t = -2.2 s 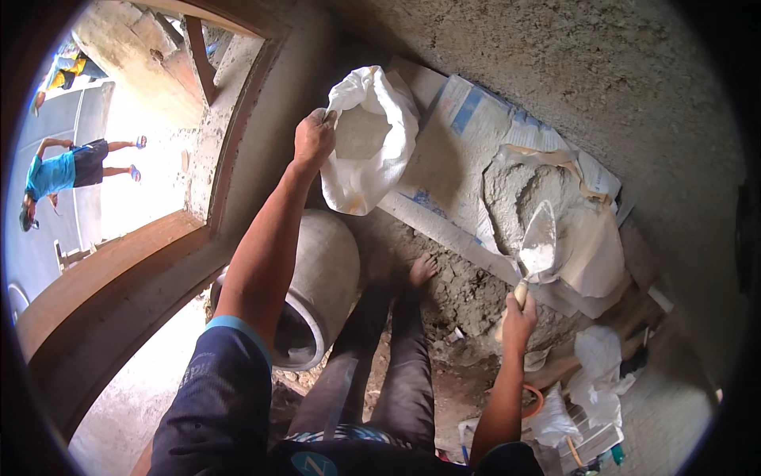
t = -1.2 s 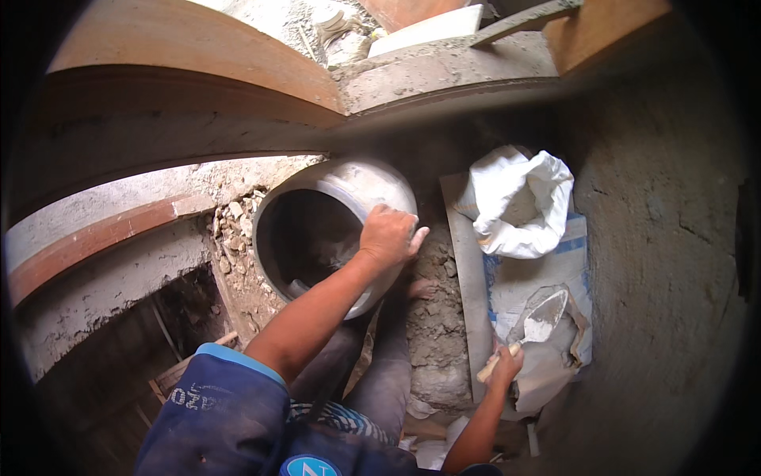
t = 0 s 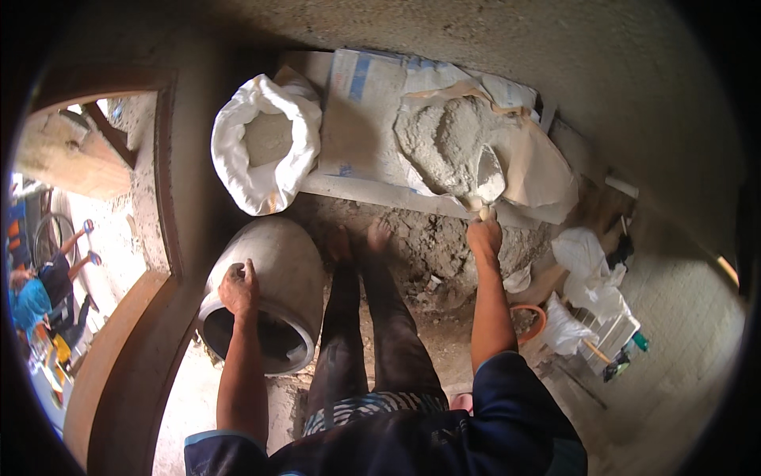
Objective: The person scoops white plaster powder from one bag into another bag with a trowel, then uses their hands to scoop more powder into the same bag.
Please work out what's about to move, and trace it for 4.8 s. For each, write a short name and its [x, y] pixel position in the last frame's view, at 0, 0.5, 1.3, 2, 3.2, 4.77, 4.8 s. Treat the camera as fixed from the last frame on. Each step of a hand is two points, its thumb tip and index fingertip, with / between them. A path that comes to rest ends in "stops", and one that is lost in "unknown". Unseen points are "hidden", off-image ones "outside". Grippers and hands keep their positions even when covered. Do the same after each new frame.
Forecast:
metal trowel with wooden handle: [489, 184] [496, 175] [501, 146] [470, 153] [459, 154] [276, 120] [273, 122]
left hand: [248, 262]/[241, 269] [244, 263]/[238, 271] [245, 263]/[240, 271] [245, 263]/[240, 271] [243, 260]/[236, 269] [261, 253]/[255, 258] [261, 252]/[255, 257]
right hand: [479, 218]/[493, 210] [483, 201]/[494, 200] [481, 167]/[489, 166] [460, 158]/[462, 162] [464, 161]/[460, 163] [291, 137]/[298, 133] [288, 138]/[296, 133]

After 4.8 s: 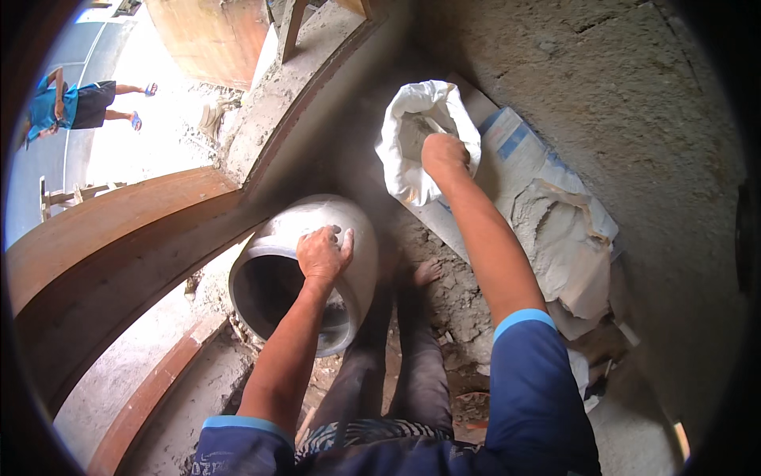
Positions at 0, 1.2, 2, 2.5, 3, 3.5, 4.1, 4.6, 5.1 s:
metal trowel with wooden handle: [429, 130] [490, 156] [462, 156] [480, 240] [510, 347] [479, 324] [473, 242] [480, 238] [483, 272]
white woven sack with rolled rim: [424, 140] [418, 141] [406, 161] [423, 246] [438, 350] [419, 354] [428, 292] [429, 292] [426, 286]
left hand: [349, 233]/[336, 233] [403, 90]/[381, 86] [367, 150]/[362, 148] [359, 235]/[357, 208] [380, 384]/[390, 358] [380, 384]/[383, 367] [396, 314]/[396, 303] [406, 316]/[389, 306] [399, 248]/[395, 243]
right hand: [435, 152]/[440, 152] [444, 162]/[449, 176] [434, 170]/[433, 164] [446, 296]/[442, 277] [470, 390]/[472, 372] [453, 364]/[454, 357] [458, 279]/[460, 276] [473, 279]/[476, 272] [457, 305]/[471, 304]

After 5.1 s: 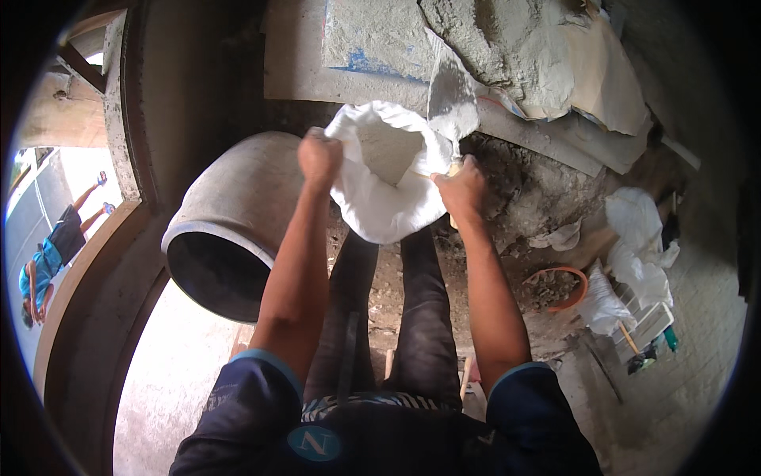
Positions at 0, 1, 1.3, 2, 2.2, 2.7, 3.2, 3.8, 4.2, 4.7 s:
metal trowel with wooden handle: [453, 115] [558, 75] [531, 69] [505, 61] [495, 59] [505, 56] [528, 63] [442, 174] [413, 158] [527, 118]
left hand: [332, 142]/[328, 140] [247, 205]/[229, 193] [241, 187]/[225, 187] [239, 191]/[227, 192] [239, 192]/[226, 191] [245, 192]/[227, 183] [245, 189]/[226, 182] [249, 188]/[232, 181] [250, 186]/[233, 181] [245, 190]/[229, 187]
right hand: [438, 174]/[460, 166] [557, 117]/[560, 114] [527, 92]/[527, 96] [496, 59]/[496, 75] [491, 55]/[490, 73] [511, 67]/[504, 74] [541, 88]/[530, 96] [478, 211]/[479, 200] [401, 185]/[405, 184] [516, 191]/[533, 168]

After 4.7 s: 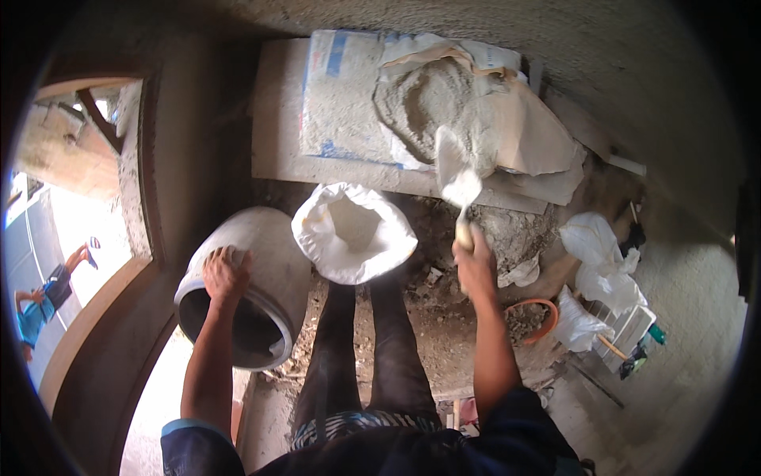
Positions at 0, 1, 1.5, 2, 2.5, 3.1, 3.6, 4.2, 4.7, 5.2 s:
metal trowel with wooden handle: [460, 184] [473, 101] [458, 113] [443, 120] [447, 119] [435, 169] [369, 235] [475, 149] [466, 141] [450, 157]
right hand: [456, 243]/[470, 222] [460, 117]/[462, 119] [448, 120]/[450, 125] [435, 119]/[434, 131] [454, 132]/[447, 142] [458, 201]/[455, 205] [376, 259]/[379, 261] [478, 184]/[486, 174] [457, 156]/[461, 161] [448, 155]/[449, 164]

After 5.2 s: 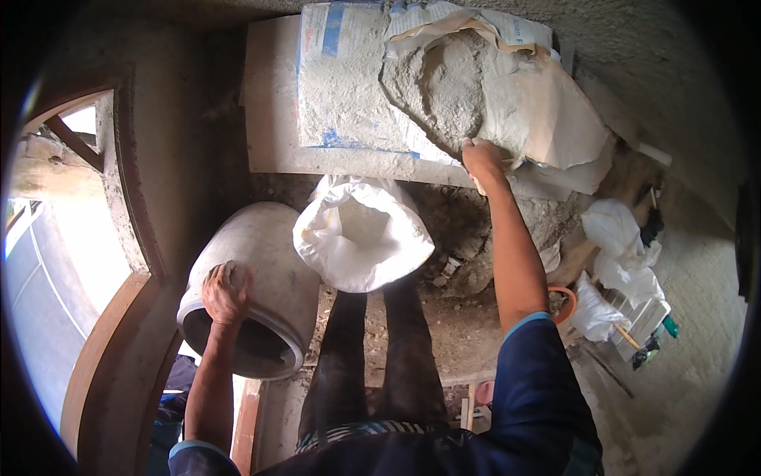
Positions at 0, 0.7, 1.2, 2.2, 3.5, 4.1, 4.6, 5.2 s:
metal trowel with wooden handle: [468, 143] [449, 114] [462, 109] [379, 249] [470, 96] [450, 109] [476, 105] [409, 243]
right hand: [467, 141]/[467, 150] [457, 128]/[454, 138] [476, 134]/[472, 136] [401, 270]/[402, 276] [466, 99]/[469, 110] [455, 110]/[450, 122] [490, 131]/[483, 139] [444, 270]/[445, 261]

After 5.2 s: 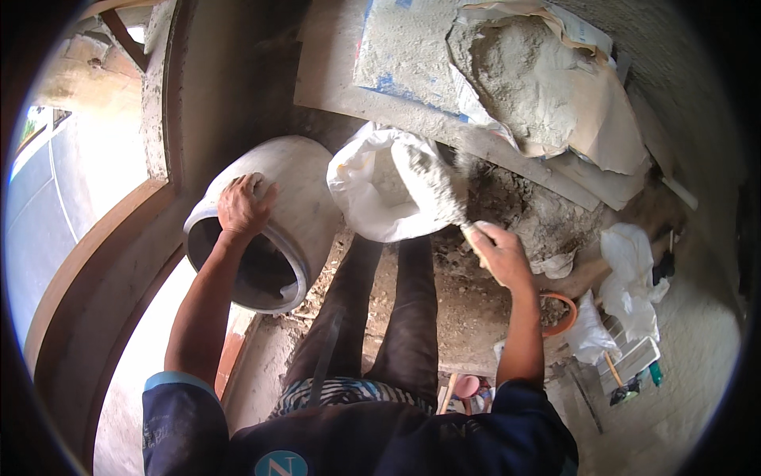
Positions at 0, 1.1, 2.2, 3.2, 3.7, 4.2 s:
metal trowel with wooden handle: [442, 198] [561, 120] [537, 82] [500, 80] [522, 79] [533, 123]
right hand: [472, 231]/[473, 225] [553, 153]/[562, 147] [525, 101]/[531, 105] [503, 89]/[498, 98] [528, 102]/[521, 108] [543, 159]/[534, 159]

